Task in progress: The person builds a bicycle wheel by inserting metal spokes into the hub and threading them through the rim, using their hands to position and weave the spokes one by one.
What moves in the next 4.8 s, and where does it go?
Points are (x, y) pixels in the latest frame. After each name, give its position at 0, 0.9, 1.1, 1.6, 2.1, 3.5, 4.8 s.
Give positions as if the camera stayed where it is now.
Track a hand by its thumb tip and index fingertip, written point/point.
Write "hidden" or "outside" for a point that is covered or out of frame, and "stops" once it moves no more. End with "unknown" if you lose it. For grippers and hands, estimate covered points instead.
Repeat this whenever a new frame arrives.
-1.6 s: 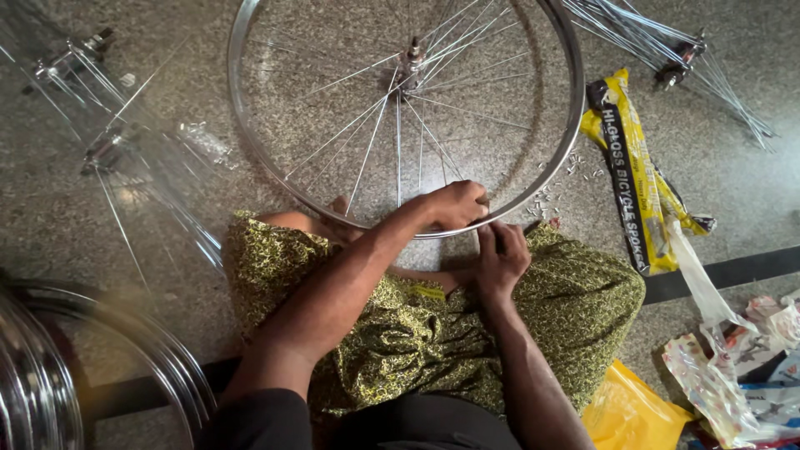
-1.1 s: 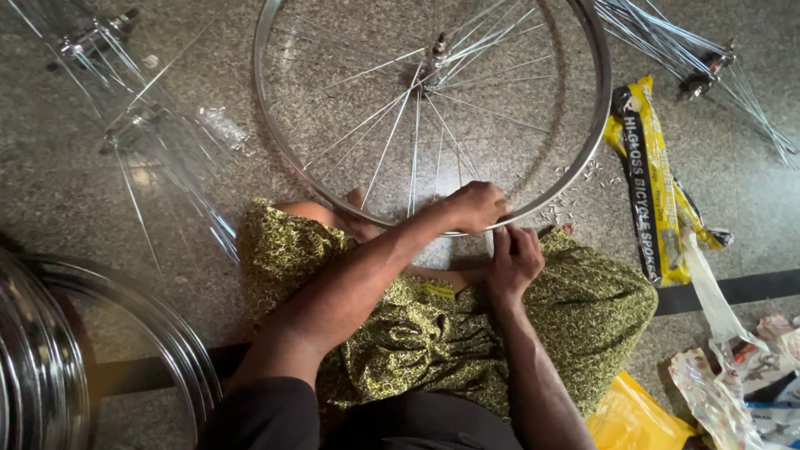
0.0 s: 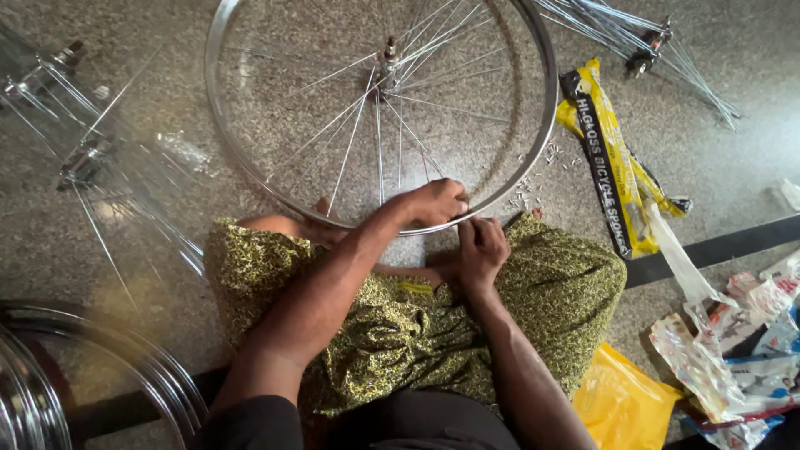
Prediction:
bicycle wheel with silver rim, hub and spokes: (382, 77) (382, 76) (379, 78) (382, 85) (374, 65) (364, 56) (383, 57)
left hand: (464, 209)/(460, 214) (463, 211)/(458, 216) (466, 210)/(455, 222) (446, 214)/(438, 220) (391, 218)/(385, 222) (410, 48)/(406, 46) (408, 108)/(412, 109)
right hand: (467, 220)/(469, 222) (465, 224)/(467, 223) (463, 225)/(466, 227) (522, 215)/(515, 198) (548, 138)/(545, 128) (527, 139)/(523, 133) (530, 132)/(525, 127)

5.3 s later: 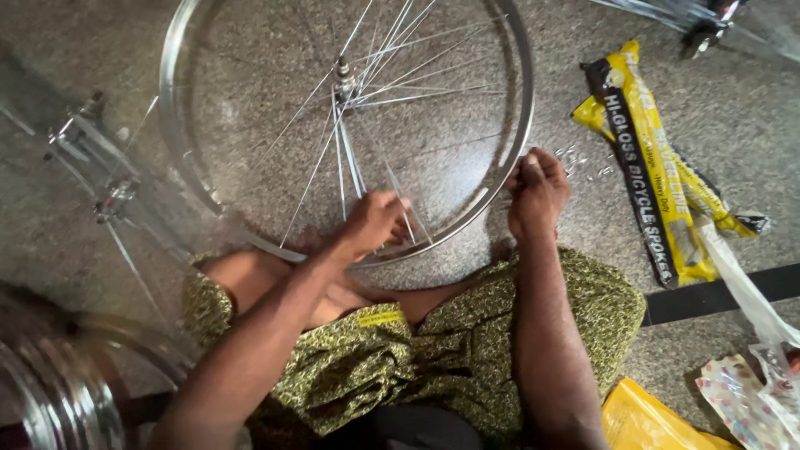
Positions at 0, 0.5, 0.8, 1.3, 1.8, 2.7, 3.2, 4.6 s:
bicycle wheel with silver rim, hub and spokes: (345, 93) (337, 94) (330, 102) stops
left hand: (407, 200)/(410, 194) (418, 218)/(414, 219) (421, 227)/(417, 227) (425, 226)/(417, 221) (422, 229)/(419, 228) (424, 228)/(420, 227) stops
right hand: (531, 158)/(529, 152) (465, 248)/(454, 247) (441, 255)/(437, 257) (434, 259)/(430, 265) (436, 257)/(435, 263) (438, 259)/(437, 264) (450, 253)/(449, 251) (439, 254)/(440, 257)

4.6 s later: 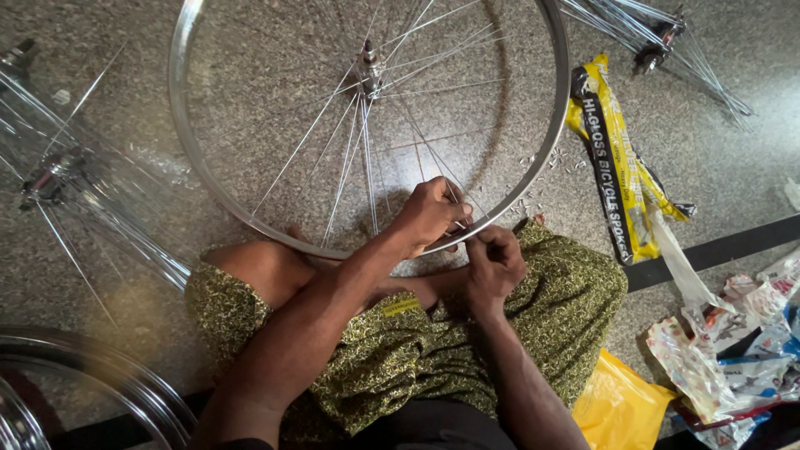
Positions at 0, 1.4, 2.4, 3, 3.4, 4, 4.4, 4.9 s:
left hand: (468, 207)/(463, 204) (459, 217)/(454, 221) (467, 220)/(456, 228) (467, 222)/(454, 230) (466, 218)/(454, 224) (418, 237)/(413, 229) (418, 205)/(412, 201) (576, 44)/(558, 41)
right hand: (476, 234)/(480, 237) (469, 230)/(478, 225) (465, 229)/(480, 224) (463, 231)/(477, 228) (466, 229)/(478, 224) (437, 230)/(441, 227) (415, 235)/(416, 232) (422, 234)/(413, 228)

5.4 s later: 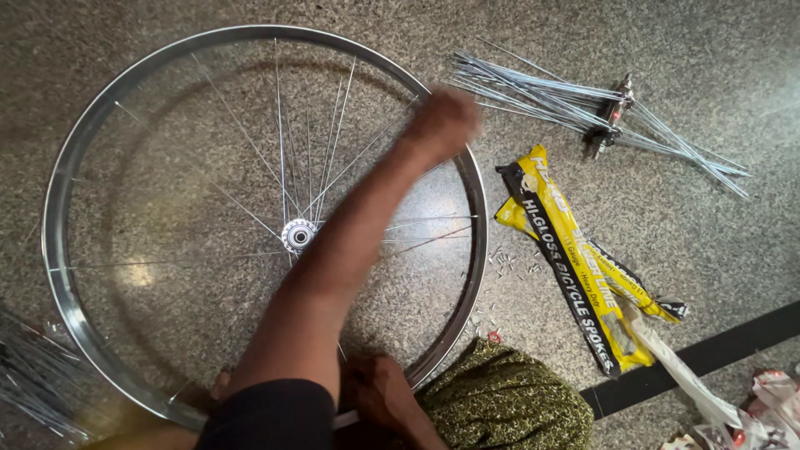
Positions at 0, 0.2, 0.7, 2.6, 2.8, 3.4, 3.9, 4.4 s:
bicycle wheel with silver rim, hub and spokes: (271, 230) (272, 225) (270, 224) (277, 223) (266, 220) (275, 219) (288, 215) (270, 226)
left hand: (465, 116)/(458, 125) (387, 34)/(378, 36) (360, 34)/(357, 39) (173, 23)/(172, 23) (119, 42)/(120, 37) (102, 105)/(93, 88) (97, 183)/(94, 171) (87, 212)/(76, 181)
right hand: (345, 379)/(343, 379) (351, 380)/(351, 374) (351, 374)/(344, 368) (354, 353)/(349, 348) (358, 351)/(355, 344) (363, 344)/(359, 335) (366, 342)/(359, 328) (374, 336)/(366, 325)

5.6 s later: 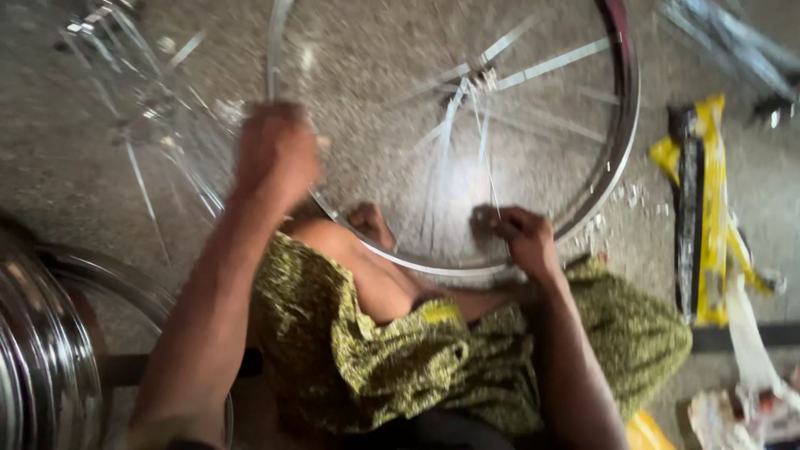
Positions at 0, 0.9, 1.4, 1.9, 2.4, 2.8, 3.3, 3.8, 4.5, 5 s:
left hand: (321, 135)/(310, 94) (460, 273)/(439, 274) (424, 246)/(422, 239) (502, 255)/(498, 252) (511, 251)/(505, 239) (510, 250)/(502, 241) (512, 251)/(501, 249) (510, 249)/(489, 255) (513, 251)/(492, 255) (505, 252)/(498, 256)
right hand: (496, 225)/(491, 216) (604, 269)/(603, 255) (563, 261)/(561, 252) (548, 276)/(549, 264) (512, 272)/(519, 277) (511, 271)/(523, 277) (513, 271)/(516, 275) (510, 267)/(511, 273) (515, 268)/(516, 276) (516, 267)/(518, 278)

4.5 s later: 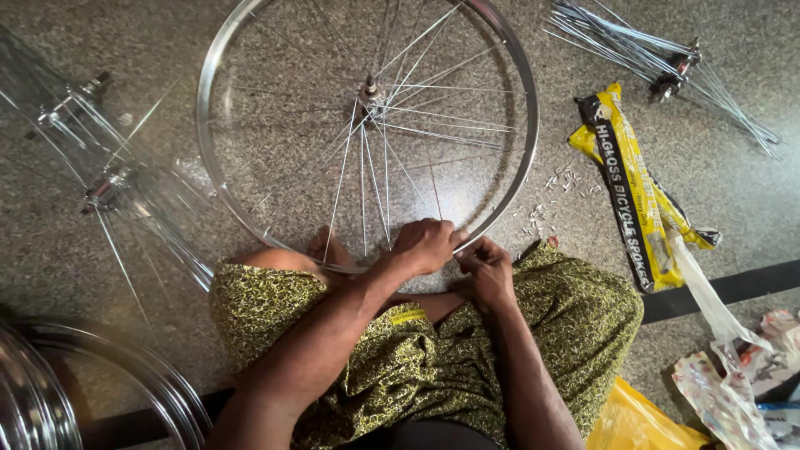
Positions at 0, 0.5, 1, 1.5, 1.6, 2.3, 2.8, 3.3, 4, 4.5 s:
bicycle wheel with silver rim, hub and spokes: (369, 105) (368, 102) (369, 105) (368, 104) (367, 104) (373, 109) (371, 107) (377, 113) (365, 97) (370, 69)
left hand: (458, 238)/(443, 248) (451, 241)/(447, 247) (459, 239)/(443, 251) (454, 239)/(450, 244) (455, 239)/(444, 249) (457, 241)/(450, 247) (401, 252)/(391, 265) (398, 263)/(388, 265) (402, 84)/(387, 74) (415, 80)/(406, 64)
right hand: (460, 250)/(462, 257) (462, 250)/(465, 259) (463, 257)/(464, 258) (463, 257)/(465, 258) (462, 258)/(463, 258) (515, 243)/(512, 227) (521, 232)/(519, 220) (517, 220)/(514, 218) (505, 205)/(503, 205) (475, 215)/(476, 217)

